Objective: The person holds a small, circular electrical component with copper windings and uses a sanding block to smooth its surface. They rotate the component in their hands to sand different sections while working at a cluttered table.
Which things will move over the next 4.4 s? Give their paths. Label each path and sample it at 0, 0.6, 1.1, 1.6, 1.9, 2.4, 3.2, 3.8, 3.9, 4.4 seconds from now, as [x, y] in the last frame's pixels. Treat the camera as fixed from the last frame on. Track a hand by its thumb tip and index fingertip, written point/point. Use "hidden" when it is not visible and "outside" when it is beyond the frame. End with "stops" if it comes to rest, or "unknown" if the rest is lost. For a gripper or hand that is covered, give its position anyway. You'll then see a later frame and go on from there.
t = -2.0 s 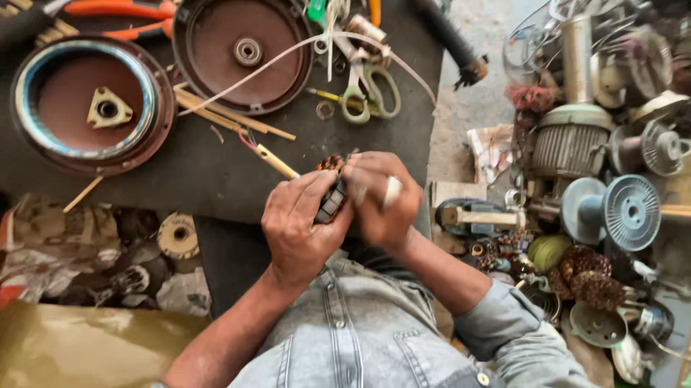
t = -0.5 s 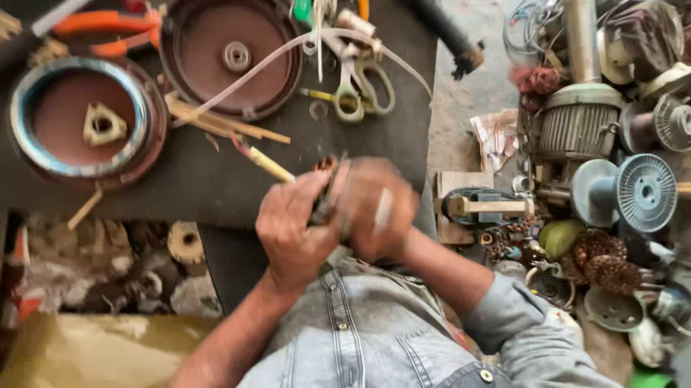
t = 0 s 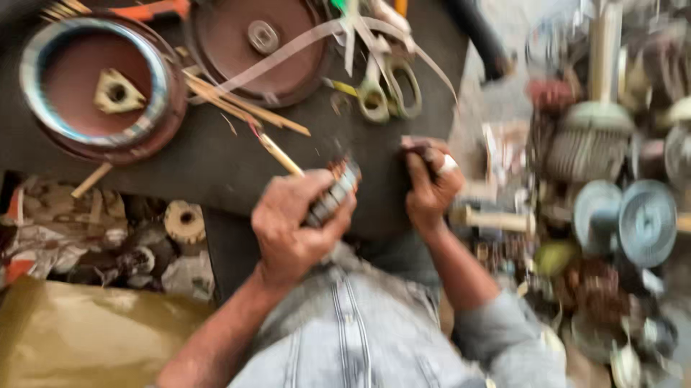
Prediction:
copper-wound stator with shaft: [331, 194] [317, 191] [325, 190] [324, 187] [323, 190] [330, 186] [329, 185] [332, 177] [336, 179] [346, 170]
folded brown sandpaper: [419, 149] [415, 154] [364, 202] [360, 206] [371, 191] [371, 184] [411, 163] [416, 163] [412, 169] [328, 239]
left hand: [347, 205]/[327, 189] [343, 196]/[315, 158] [338, 197]/[316, 157] [344, 221]/[340, 178] [340, 247]/[327, 199] [312, 258]/[260, 209] [335, 202]/[312, 179] [353, 181]/[333, 154] [354, 183]/[334, 156] [358, 192]/[346, 152]
right hand: [420, 169]/[414, 164] [419, 154]/[412, 152] [365, 202]/[367, 199] [352, 197]/[361, 197] [361, 190]/[370, 188] [366, 184]/[372, 180] [419, 164]/[415, 161] [425, 166]/[411, 160] [414, 173]/[406, 163] [360, 209]/[353, 193]

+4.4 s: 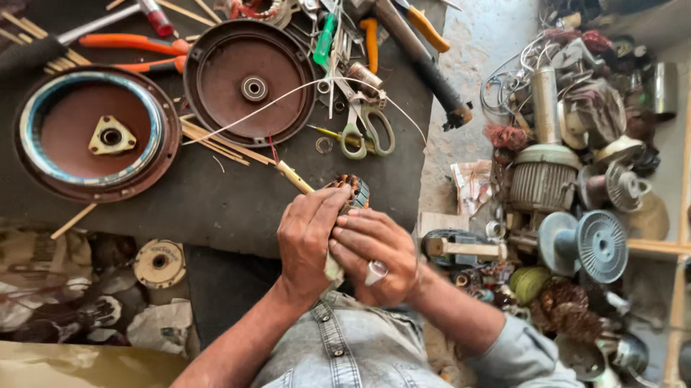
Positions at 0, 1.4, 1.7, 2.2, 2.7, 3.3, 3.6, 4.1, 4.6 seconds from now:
folded brown sandpaper: [335, 262] [367, 220] [375, 200] [355, 252] [359, 247] [346, 260] [376, 183] [378, 189] [355, 256]
right hand: [363, 232]/[356, 217] [376, 212]/[370, 208] [388, 207]/[382, 201] [374, 225]/[364, 222] [381, 216]/[373, 205] [370, 224]/[364, 218] [375, 203]/[369, 202] [389, 204]/[383, 202] [373, 229]/[369, 225]

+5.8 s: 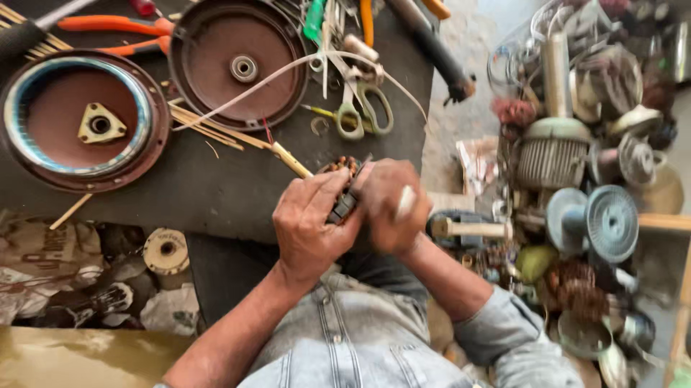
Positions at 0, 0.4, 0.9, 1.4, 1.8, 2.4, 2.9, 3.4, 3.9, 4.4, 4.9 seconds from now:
copper-wound stator with shaft: [344, 191] [342, 193] [343, 199] [343, 189] [343, 194] [343, 191] [325, 192] [336, 186] [351, 188] [350, 180] [352, 180]
folded brown sandpaper: [362, 176] [354, 217] [365, 176] [347, 231] [361, 195] [373, 171] [393, 181] [344, 214] [339, 245] [362, 194] [357, 208]
left hand: [356, 208]/[345, 179] [354, 209]/[344, 180] [352, 209]/[340, 180] [349, 208]/[343, 176] [354, 206]/[343, 178] [355, 201]/[343, 176] [340, 197]/[322, 170] [344, 199]/[334, 163] [354, 192]/[349, 157] [353, 196]/[350, 158] [354, 191]/[349, 156]
right hand: [363, 209]/[361, 203] [365, 207]/[362, 205] [373, 202]/[369, 192] [347, 222]/[340, 210] [366, 204]/[360, 194] [384, 175]/[383, 168] [392, 186]/[389, 178] [355, 212]/[338, 200] [366, 218]/[354, 206] [367, 201]/[357, 189] [376, 187]/[367, 177]

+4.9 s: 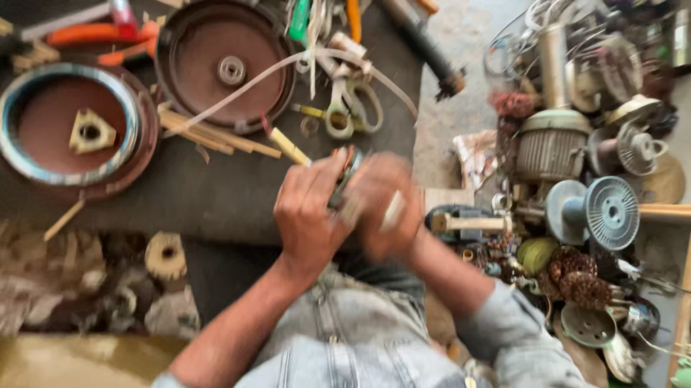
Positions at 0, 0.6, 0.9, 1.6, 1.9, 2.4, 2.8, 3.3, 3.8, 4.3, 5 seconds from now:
folded brown sandpaper: [352, 205] [362, 168] [344, 215] [354, 199] [342, 233] [358, 177] [345, 233] [359, 181] [367, 178] [368, 178] [366, 186]
left hand: [348, 187]/[342, 152] [351, 190]/[342, 152] [347, 189]/[341, 154] [347, 196]/[342, 160] [352, 197]/[342, 160] [350, 195]/[344, 161] [357, 197]/[348, 163] [352, 194]/[346, 161] [347, 201]/[345, 164] [357, 198]/[347, 163] [355, 200]/[344, 163]
right hand: [371, 182]/[361, 173] [361, 180]/[353, 169] [355, 205]/[339, 201] [356, 202]/[353, 190] [368, 190]/[365, 181] [356, 195]/[356, 186] [371, 197]/[364, 186] [362, 195]/[359, 186] [363, 197]/[359, 185] [368, 193]/[362, 181] [365, 200]/[360, 187]

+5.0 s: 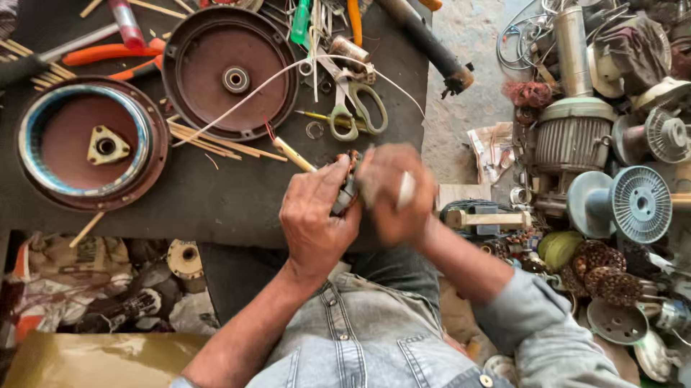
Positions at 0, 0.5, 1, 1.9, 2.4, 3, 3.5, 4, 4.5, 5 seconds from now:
copper-wound stator with shaft: [347, 184] [344, 185] [345, 186] [347, 191] [336, 191] [312, 198] [313, 203] [321, 198] [322, 204] [322, 206]
folded brown sandpaper: [366, 181] [340, 235] [340, 242] [342, 245] [390, 170] [389, 172] [351, 198] [322, 250] [334, 232] [343, 204]
left hand: [355, 195]/[342, 159] [346, 195]/[342, 159] [350, 195]/[340, 162] [353, 200]/[342, 167] [349, 207]/[332, 183] [329, 210]/[302, 179] [331, 209]/[307, 192] [340, 219]/[321, 195] [340, 224]/[322, 207] [338, 228]/[320, 211]
right hand: [367, 195]/[360, 183] [352, 204]/[349, 191] [361, 211]/[353, 201] [354, 220]/[344, 212] [396, 179]/[387, 174] [393, 174]/[384, 171] [361, 195]/[351, 185] [338, 233]/[332, 224] [337, 227]/[333, 222] [348, 223]/[344, 217]

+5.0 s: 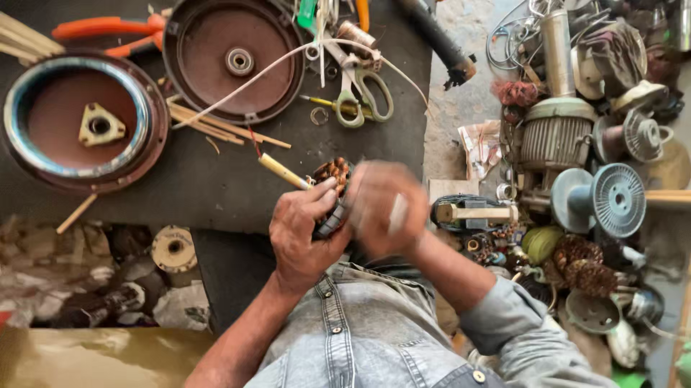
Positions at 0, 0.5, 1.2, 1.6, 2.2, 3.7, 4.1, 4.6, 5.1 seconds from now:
copper-wound stator with shaft: [333, 195] [333, 190] [333, 180] [328, 184] [331, 193] [331, 183] [330, 184] [337, 188] [331, 180]
folded brown sandpaper: [353, 194] [357, 173] [354, 183] [351, 174] [334, 244] [350, 181] [350, 177] [358, 167] [348, 173]
left hand: [347, 218]/[331, 201] [346, 210]/[327, 196] [339, 206]/[326, 185] [338, 202]/[325, 181] [337, 196]/[324, 174] [340, 203]/[328, 176] [341, 200]/[331, 175] [343, 205]/[331, 180] [344, 197]/[330, 170]
right hand: [356, 214]/[353, 207] [353, 205]/[352, 191] [349, 222]/[345, 208] [341, 215]/[337, 203] [347, 219]/[345, 209] [348, 204]/[343, 199] [343, 203]/[344, 192] [357, 202]/[355, 192] [338, 228]/[331, 217]

